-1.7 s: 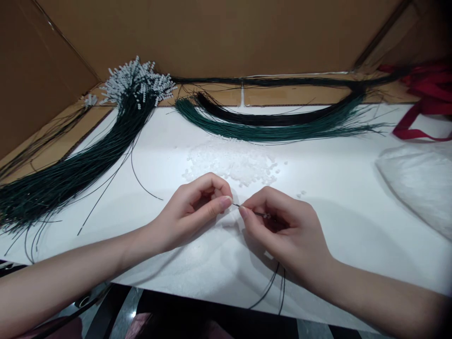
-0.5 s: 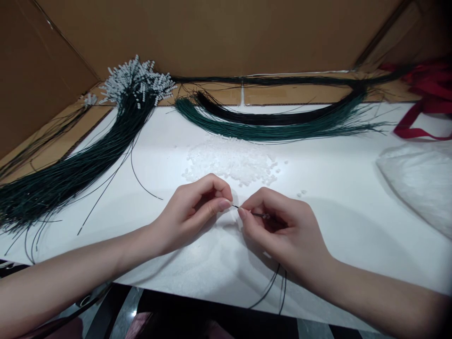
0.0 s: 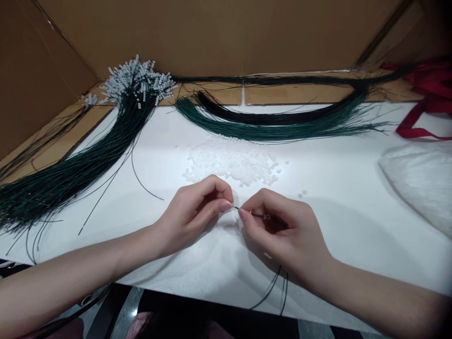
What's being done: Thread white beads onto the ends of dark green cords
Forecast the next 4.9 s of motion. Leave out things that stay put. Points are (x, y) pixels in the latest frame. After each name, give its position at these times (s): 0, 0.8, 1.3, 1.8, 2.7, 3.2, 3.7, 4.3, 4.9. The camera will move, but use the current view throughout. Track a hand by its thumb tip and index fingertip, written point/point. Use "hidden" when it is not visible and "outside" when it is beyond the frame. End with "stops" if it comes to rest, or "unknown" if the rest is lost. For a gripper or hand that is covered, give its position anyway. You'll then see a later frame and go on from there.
left hand: (231, 200)/(228, 206) (235, 201)/(230, 206) (234, 202)/(231, 204) (234, 202)/(231, 205) (233, 201)/(231, 206) (233, 202)/(230, 206) (236, 202)/(230, 206) (239, 207)/(232, 206) (239, 208)/(231, 208)

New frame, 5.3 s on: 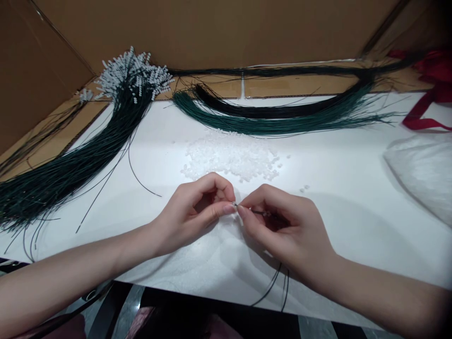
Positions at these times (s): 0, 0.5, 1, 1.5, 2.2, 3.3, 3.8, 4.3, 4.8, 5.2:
small white bead: (235, 205) (237, 204) (235, 201) (236, 204) (254, 208) hidden hidden hidden hidden hidden
small white bead: hidden hidden hidden hidden hidden (226, 176) (221, 171) (227, 192) (227, 204) (227, 202)
left hand: (238, 204)/(230, 204) (239, 206)/(231, 205) (233, 196)/(230, 203) (234, 203)/(229, 211) (233, 205)/(229, 213) (222, 175)/(223, 178) (219, 171)/(218, 169) (227, 196)/(225, 182) (229, 211)/(232, 196) (228, 208)/(232, 194)
right hand: (242, 212)/(248, 224) (248, 209)/(252, 219) (245, 206)/(246, 216) (242, 210)/(246, 218) (251, 218)/(241, 215) (245, 214)/(244, 224) (244, 213)/(244, 223) (243, 212)/(243, 222) (242, 208)/(244, 220) (242, 208)/(243, 220)

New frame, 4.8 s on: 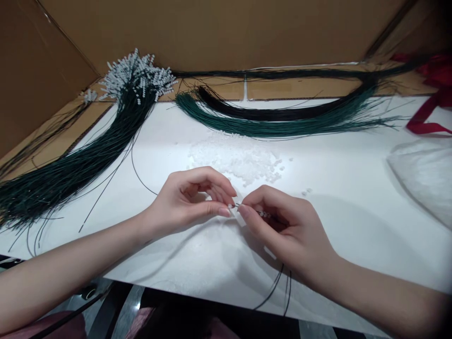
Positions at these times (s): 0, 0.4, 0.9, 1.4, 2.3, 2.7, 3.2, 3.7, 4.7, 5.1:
left hand: (231, 213)/(235, 198) (231, 210)/(235, 196) (233, 214)/(235, 197) (233, 215)/(235, 193) (233, 214)/(233, 194) (234, 215)/(234, 196) (235, 214)/(235, 206) (236, 215)/(236, 199) (234, 214)/(231, 207) (234, 217)/(234, 205)

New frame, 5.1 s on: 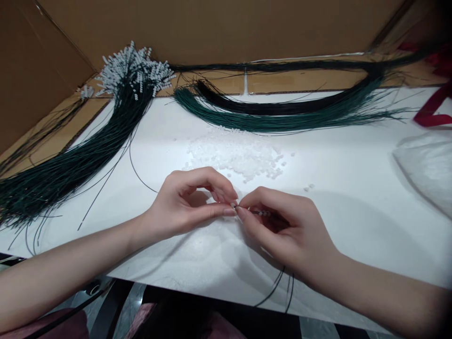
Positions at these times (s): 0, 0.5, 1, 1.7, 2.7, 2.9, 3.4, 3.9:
small white bead: (235, 206) (237, 205) (242, 208) (250, 211) hidden hidden hidden hidden
small white bead: hidden hidden hidden hidden (232, 174) (232, 176) (233, 190) (227, 201)
left hand: (234, 214)/(234, 202) (235, 215)/(238, 199) (229, 212)/(238, 199) (232, 214)/(237, 201) (228, 175)/(230, 174) (227, 174)/(227, 176) (225, 194)/(232, 193) (223, 206)/(224, 194)
right hand: (243, 213)/(243, 224) (245, 211)/(247, 220) (242, 214)/(246, 219) (252, 221)/(241, 216) (243, 215)/(242, 226) (242, 214)/(242, 226) (241, 215)/(242, 227) (243, 210)/(241, 221)

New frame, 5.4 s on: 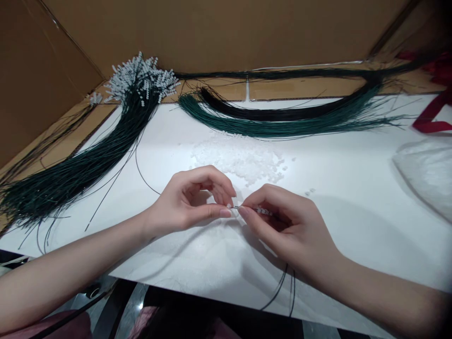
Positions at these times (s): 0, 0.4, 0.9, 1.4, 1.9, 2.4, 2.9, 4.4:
dark green cord strands: (290, 268) (290, 269) (290, 271) (290, 271) (289, 272) (290, 274) (290, 274) (288, 279)
left hand: (231, 216)/(232, 199) (233, 216)/(234, 197) (232, 217)/(235, 196) (233, 218)/(239, 200) stops

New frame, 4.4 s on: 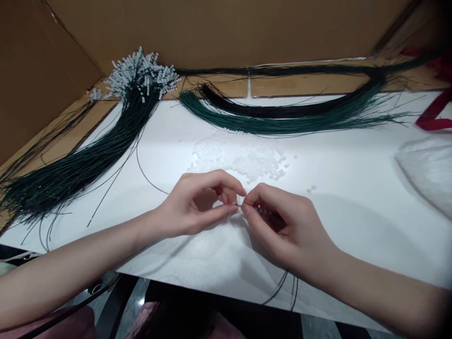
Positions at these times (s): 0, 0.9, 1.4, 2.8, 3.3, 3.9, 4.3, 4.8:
dark green cord strands: (291, 274) (293, 275) (294, 278) (294, 277) (294, 276) (295, 265) stops
small white bead: (239, 205) (247, 206) (249, 211) hidden hidden hidden hidden hidden
small white bead: hidden hidden hidden (222, 171) (220, 168) (230, 199) stops
left hand: (237, 212)/(244, 198) (230, 212)/(240, 202) (230, 213)/(237, 207) (219, 172)/(220, 169) (218, 170)/(218, 171) (233, 205)/(231, 188) stops
right hand: (251, 211)/(252, 222) (252, 215)/(246, 213) (257, 219)/(246, 219) (246, 214)/(253, 224) (246, 212)/(253, 222) (248, 206)/(249, 215) stops

